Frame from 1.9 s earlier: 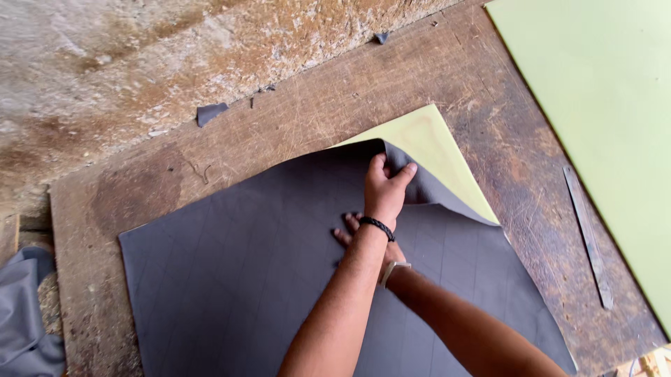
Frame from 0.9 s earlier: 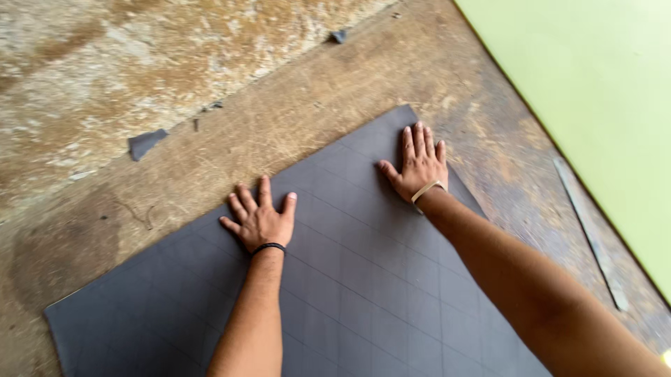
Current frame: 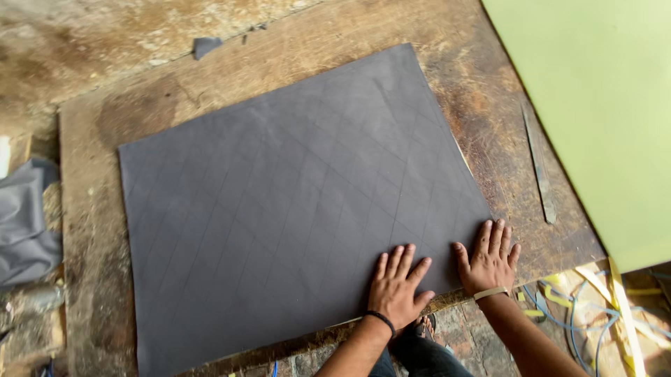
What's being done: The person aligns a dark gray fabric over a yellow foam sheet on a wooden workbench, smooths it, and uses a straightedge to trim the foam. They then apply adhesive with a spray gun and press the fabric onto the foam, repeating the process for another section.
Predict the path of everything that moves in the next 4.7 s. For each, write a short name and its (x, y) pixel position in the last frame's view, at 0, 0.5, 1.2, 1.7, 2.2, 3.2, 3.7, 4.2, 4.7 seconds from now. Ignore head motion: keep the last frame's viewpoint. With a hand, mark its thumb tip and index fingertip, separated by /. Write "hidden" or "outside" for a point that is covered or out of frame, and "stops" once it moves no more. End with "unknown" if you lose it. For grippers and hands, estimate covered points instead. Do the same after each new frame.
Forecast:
gray fabric-covered foam panel: (294, 204) (316, 239) (312, 237) (294, 212) (292, 189) (348, 217) (360, 227) (341, 215) (298, 187)
left hand: (429, 290)/(421, 252) (308, 202)/(289, 178) (298, 123)/(283, 101) (362, 209)/(345, 181) (382, 302)/(365, 269) (236, 224)/(214, 204) (231, 190)/(210, 169) (287, 261)/(270, 232) (295, 294)/(301, 274)
right hand: (452, 244)/(485, 221) (330, 198)/(339, 165) (340, 105)/(365, 78) (414, 196)/(449, 172) (428, 273)/(445, 242) (258, 212)/(266, 181) (250, 177)/(262, 147) (299, 265)/(313, 234) (341, 308)/(359, 287)

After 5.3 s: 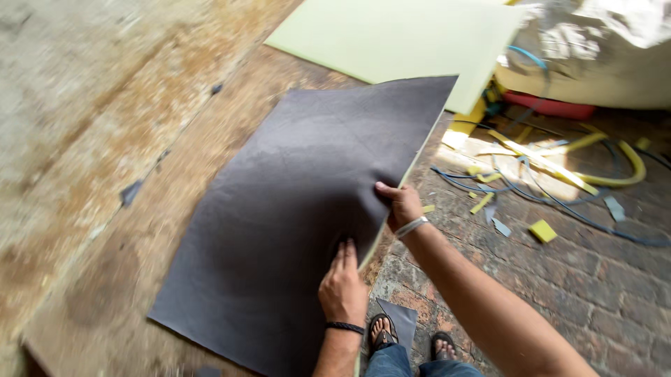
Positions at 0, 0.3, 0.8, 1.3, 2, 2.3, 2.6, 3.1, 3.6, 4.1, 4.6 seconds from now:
gray fabric-covered foam panel: (304, 215) (450, 144) outside outside outside stops
small pale yellow-green foam sheet: (393, 37) (393, 37) (393, 37) (393, 37) (393, 37) (393, 37) (393, 37) (393, 37) (393, 37) outside outside
left hand: (352, 267)/(348, 238) (472, 227)/(493, 200) (656, 214)/outside outside outside (660, 193)/(653, 184) (573, 177)/(565, 170) (496, 134)/(488, 131) (467, 121)/(455, 123) (475, 60)/(464, 70) (494, 65)/(489, 72)
right hand: (380, 184)/(377, 179) (571, 162)/(567, 153) outside outside outside outside (622, 117)/(615, 110) (510, 86)/(504, 85) (468, 70)/(466, 78) outside outside

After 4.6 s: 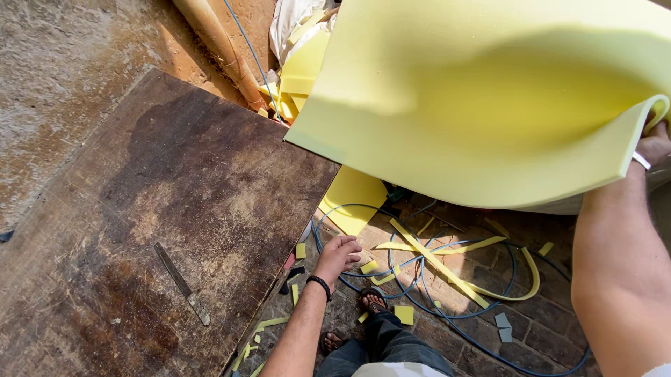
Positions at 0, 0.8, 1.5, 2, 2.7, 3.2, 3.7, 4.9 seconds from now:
small pale yellow-green foam sheet: (482, 94) (508, 186) (508, 186) (508, 186) hidden hidden hidden hidden
left hand: (354, 244)/(355, 240) (384, 267)/(389, 262) (478, 364)/(483, 362) outside unknown
right hand: outside (488, 307)/(491, 297) outside outside outside unknown

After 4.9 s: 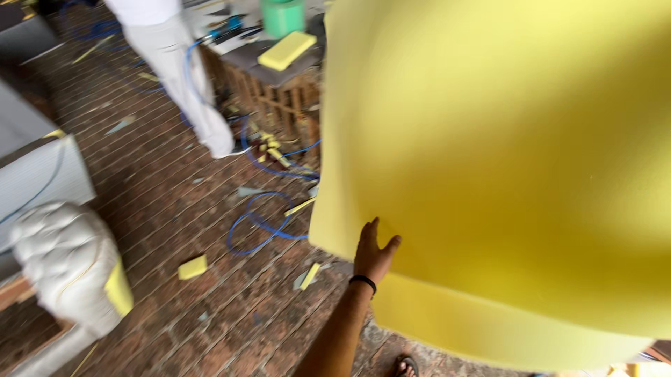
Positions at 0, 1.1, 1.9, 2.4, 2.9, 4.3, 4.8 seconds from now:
large yellow foam sheet: (493, 173) (566, 146) (556, 143) (607, 184) (590, 193) (580, 187) (582, 179)
left hand: (399, 241)/(377, 221) (429, 142)/(420, 143) (462, 84)/(440, 90) (585, 204)/(580, 194) (558, 246)/(548, 234) (466, 193)/(466, 195) (431, 137)/(415, 122)
right hand: (539, 74)/(552, 38) (473, 190)/(500, 173) (629, 192)/(632, 184) unknown

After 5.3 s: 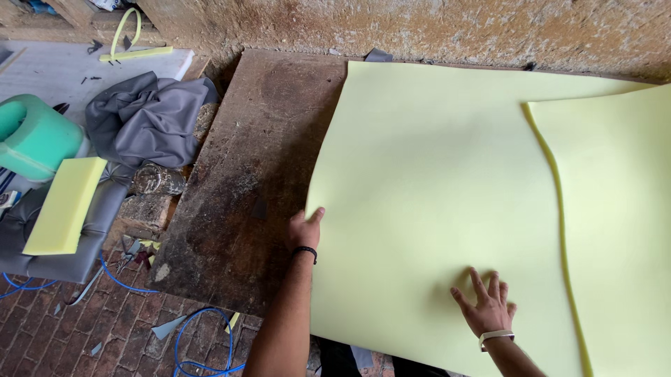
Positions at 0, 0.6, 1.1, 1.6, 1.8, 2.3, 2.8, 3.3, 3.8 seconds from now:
large yellow foam sheet: (493, 209) (441, 204) (433, 202) (470, 198) (434, 181) stops
loose dark gray fabric piece: (145, 117) (145, 117) (145, 117) (145, 117) (145, 117) (145, 117) (161, 105) (121, 2) (319, 165)
left hand: (323, 210)/(315, 218) (276, 203)/(259, 184) (383, 235)/(384, 217) (383, 251)/(383, 237) (363, 257)/(361, 242) (195, 165)/(189, 160) (164, 128)/(161, 124) (174, 18)/(160, 3) (268, 207)/(278, 202)
right hand: (451, 292)/(472, 268) (429, 260)/(458, 249) (545, 248)/(557, 249) unknown

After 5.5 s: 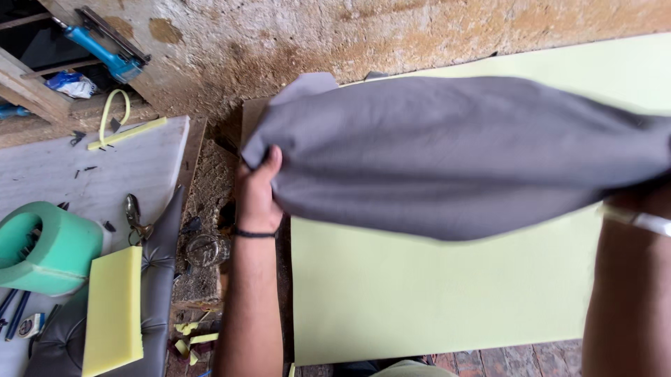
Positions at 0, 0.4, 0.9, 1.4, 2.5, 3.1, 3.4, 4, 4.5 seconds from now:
loose dark gray fabric piece: (440, 155) (393, 189) (399, 221) (402, 224) (394, 213) (391, 198) (389, 192) (380, 194) (383, 216)
left hand: (274, 155)/(275, 142) (310, 261)/(309, 258) (296, 284)/(291, 286) (296, 296)/(287, 299) (289, 293)/(280, 293) (305, 197)/(294, 197) (295, 184)/(290, 186) (288, 193)/(279, 195) (295, 276)/(280, 280)
right hand: (643, 170)/(648, 154) (502, 265)/(512, 264) (517, 272)/(521, 273) (514, 256)/(516, 257) (509, 252)/(514, 246) (457, 189)/(475, 176) (469, 173)/(473, 171) (463, 184)/(477, 177) (481, 237)/(498, 245)

